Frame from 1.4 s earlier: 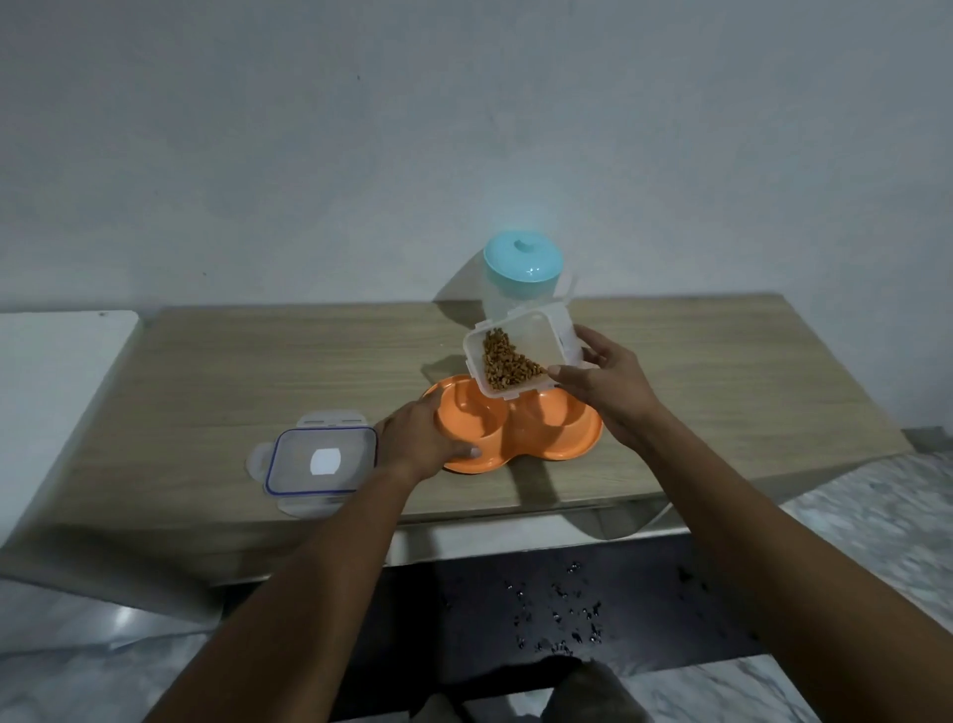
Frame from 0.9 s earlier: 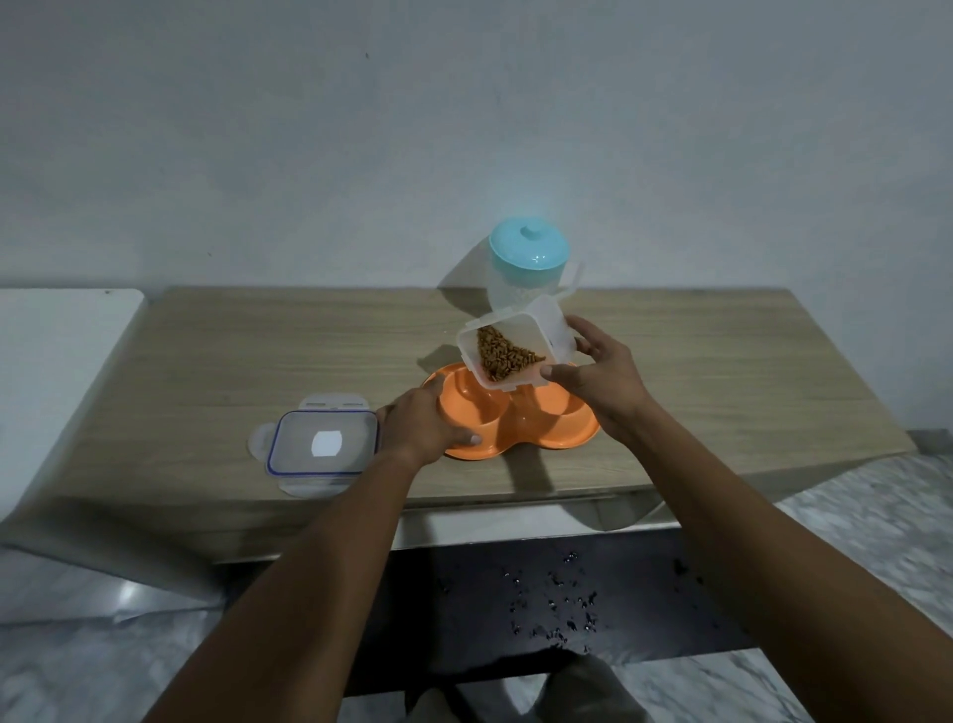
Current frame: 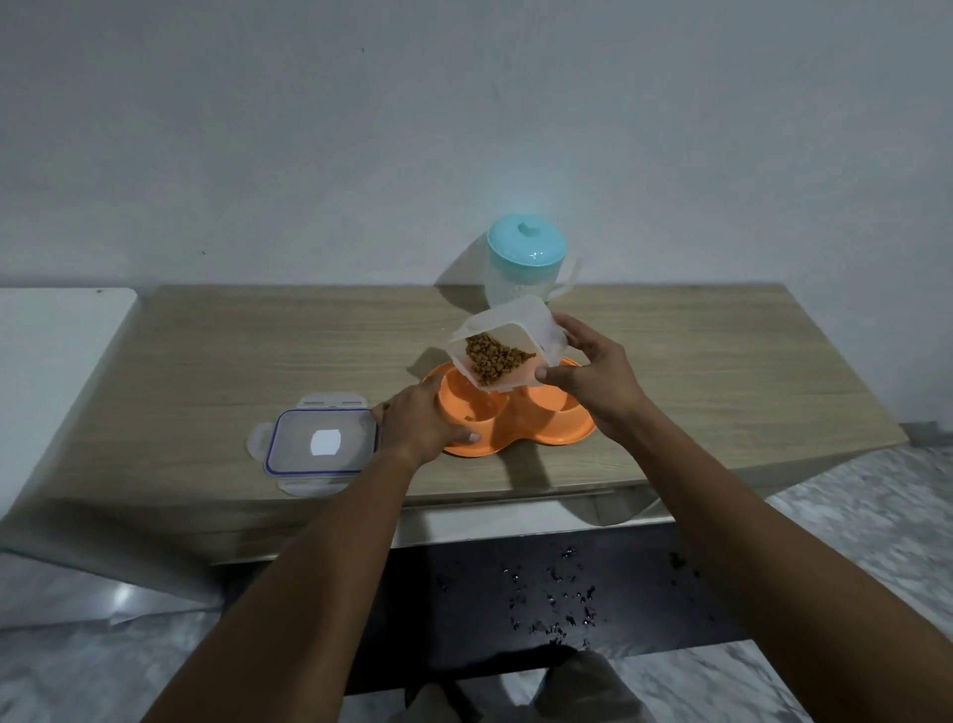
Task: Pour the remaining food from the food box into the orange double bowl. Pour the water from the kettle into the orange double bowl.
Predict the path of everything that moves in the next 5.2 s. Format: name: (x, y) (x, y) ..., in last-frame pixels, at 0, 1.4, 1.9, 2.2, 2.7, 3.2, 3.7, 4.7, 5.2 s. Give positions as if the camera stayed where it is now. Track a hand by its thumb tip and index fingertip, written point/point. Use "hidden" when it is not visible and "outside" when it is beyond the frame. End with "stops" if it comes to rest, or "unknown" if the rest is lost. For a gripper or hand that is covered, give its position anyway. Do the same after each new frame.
clear plastic food box: (506, 344) (509, 339) (508, 342) (507, 342) (506, 339) (511, 329) (436, 314) stops
clear pitcher with turquoise lid: (524, 262) (524, 262) (524, 262) (524, 262) (524, 262) (524, 262) (524, 262) (526, 260) (545, 266)
left hand: (486, 437)/(458, 373) (484, 435)/(454, 374) (485, 436)/(456, 373) (487, 436)/(456, 374) (482, 441)/(454, 372) (487, 432)/(455, 378) (484, 420)/(452, 386) (513, 429)/(479, 356) (521, 431)/(481, 360)
right hand: (536, 380)/(547, 318) (541, 381)/(551, 318) (539, 383)/(548, 317) (535, 383)/(545, 316) (534, 382)/(546, 318) (540, 356)/(557, 331) (464, 320)/(469, 318) (561, 231)/(565, 249) (563, 247)/(561, 292)

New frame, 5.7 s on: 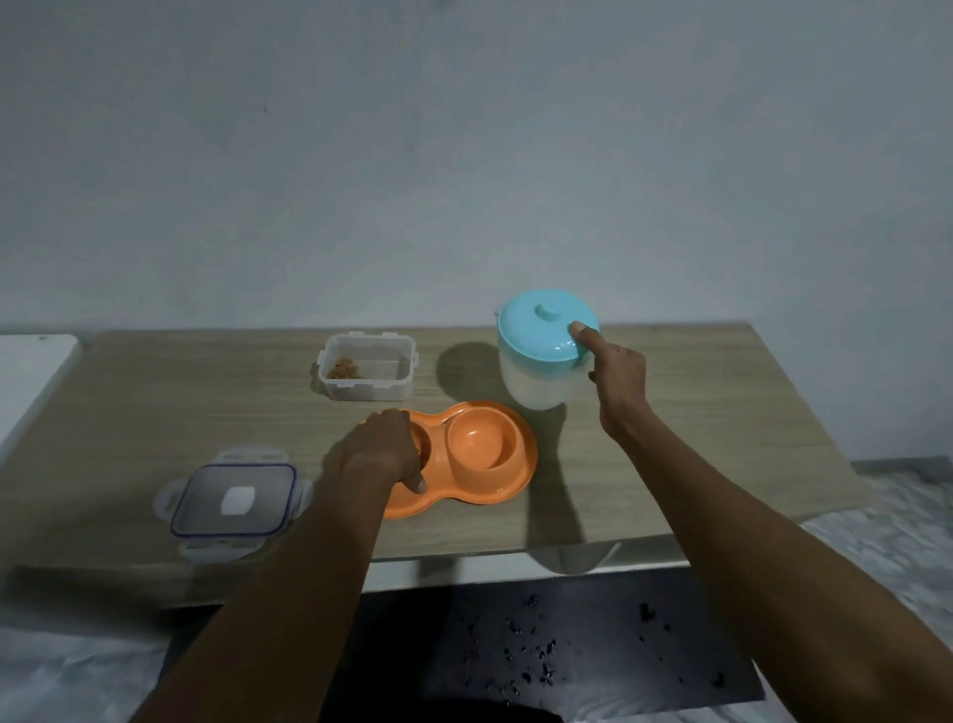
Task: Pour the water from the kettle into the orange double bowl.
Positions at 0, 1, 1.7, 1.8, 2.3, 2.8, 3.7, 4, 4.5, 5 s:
clear pitcher with turquoise lid: (545, 347) (562, 431) (565, 433) (566, 431) (567, 433) (573, 433) (580, 434) (581, 433) (574, 419) (570, 416)
right hand: (572, 325)/(582, 359) (575, 399)/(616, 428) (575, 398)/(621, 432) (576, 398)/(621, 431) (579, 399)/(619, 431) (586, 397)/(629, 431) (595, 398)/(632, 431) (597, 399)/(626, 430) (592, 391)/(646, 425) (587, 386)/(634, 417)

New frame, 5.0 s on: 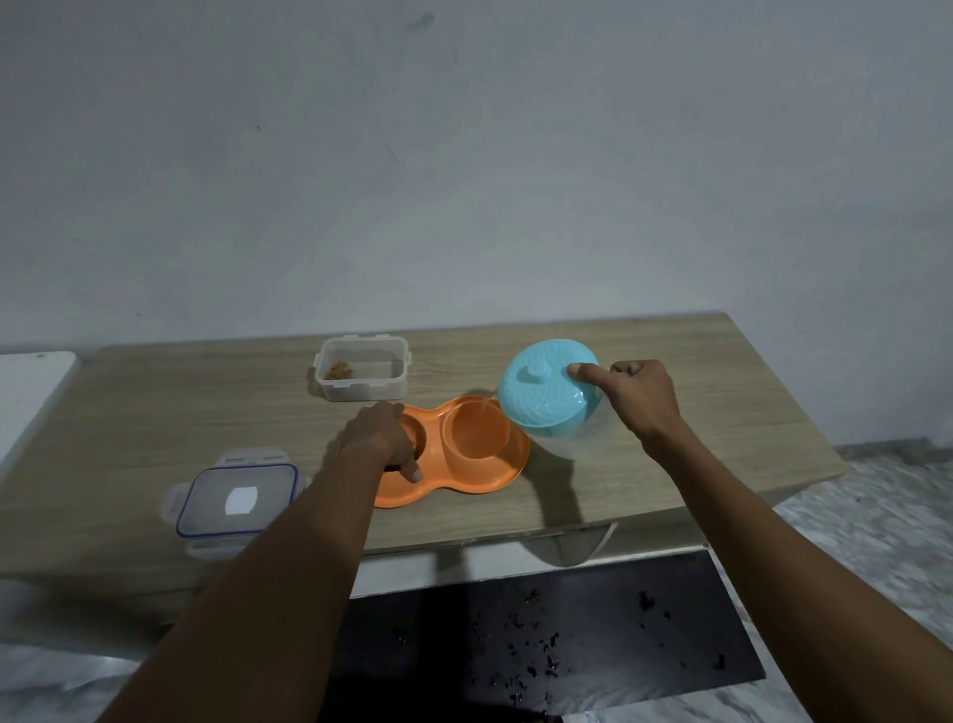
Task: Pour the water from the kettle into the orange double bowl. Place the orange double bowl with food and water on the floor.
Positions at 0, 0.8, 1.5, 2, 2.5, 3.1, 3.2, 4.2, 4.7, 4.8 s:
orange double pet bowl: (438, 450) (438, 450) (438, 450) (436, 448) (454, 447) (648, 435) (700, 443) outside (808, 505) (783, 515)
clear pitcher with turquoise lid: (555, 397) (472, 326) stops
left hand: (421, 482)/(396, 406) (422, 480)/(395, 406) (421, 477)/(396, 404) (379, 433)/(356, 433) (377, 456)/(377, 459) (580, 436)/(553, 420) (632, 441)/(603, 426) outside (802, 509)/(785, 499) (776, 520)/(761, 512)
right hand: (570, 369)/(614, 394) (491, 299)/(523, 328) (497, 293)/(507, 320) (516, 417)/(515, 427) (530, 426)/(539, 427) (733, 420)/(730, 419) (791, 428)/(781, 426) outside (854, 504)/(849, 498) (826, 512)/(824, 507)

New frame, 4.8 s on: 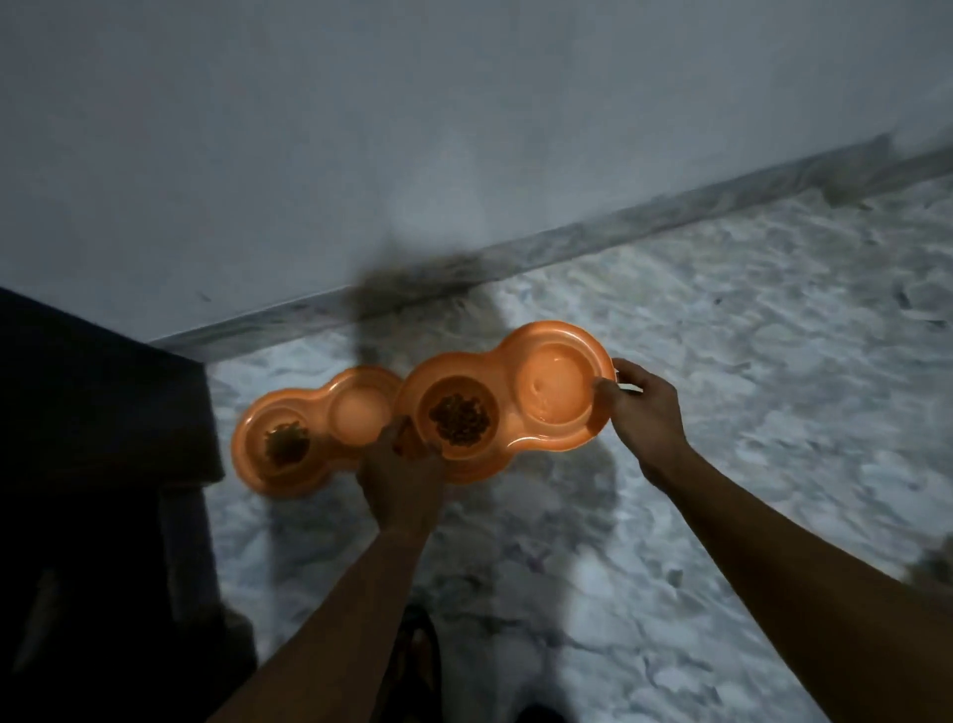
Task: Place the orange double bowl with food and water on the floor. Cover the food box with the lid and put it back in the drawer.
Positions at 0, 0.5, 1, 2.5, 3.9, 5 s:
orange double pet bowl: (503, 401) (501, 377) (503, 371) (462, 415) stops
left hand: (439, 444)/(424, 418) (449, 407)/(447, 396) (459, 401)/(443, 383) unknown
right hand: (596, 382)/(603, 363) (568, 360)/(572, 357) (555, 363)/(578, 348) unknown

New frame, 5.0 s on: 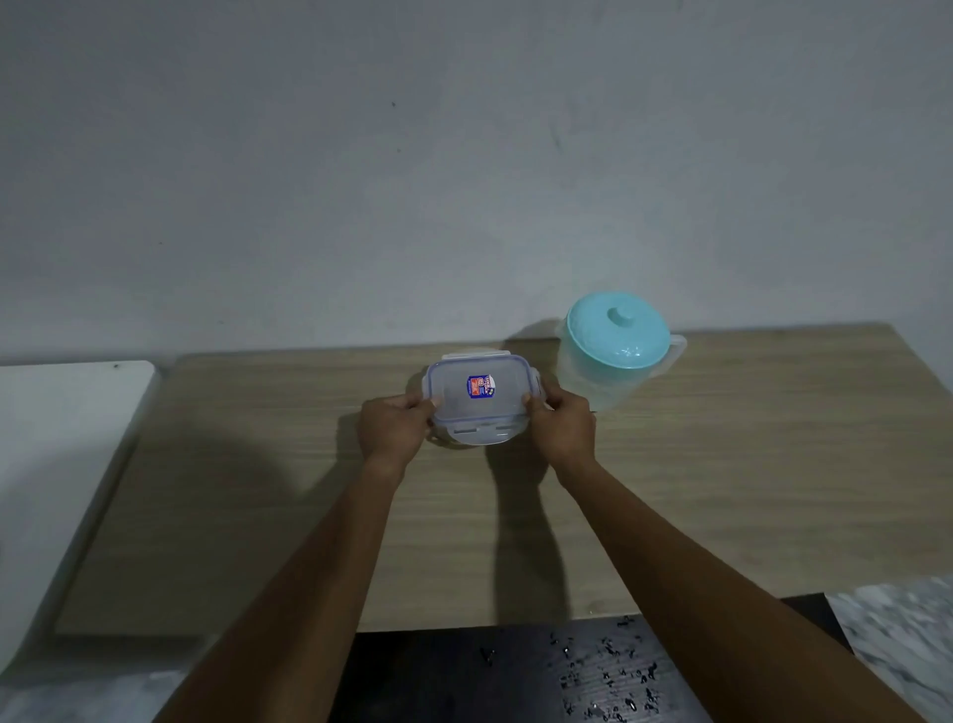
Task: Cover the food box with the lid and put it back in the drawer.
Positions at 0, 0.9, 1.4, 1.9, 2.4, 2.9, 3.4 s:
clear plastic food box: (482, 405) (473, 433) (474, 428) (477, 438) (510, 608) outside (482, 592)
clear lid with blue seal: (481, 391) (467, 425) (469, 419) (467, 444) outside outside (487, 635)
left hand: (439, 403)/(425, 399) (444, 432)/(413, 384) (452, 474)/(446, 372) (461, 491)/(443, 439) (489, 697)/(452, 630) outside (473, 630)/(462, 610)
right hand: (524, 393)/(533, 383) (494, 427)/(523, 382) (487, 474)/(485, 375) (499, 476)/(509, 415) (530, 687)/(563, 590) outside (492, 620)/(514, 580)

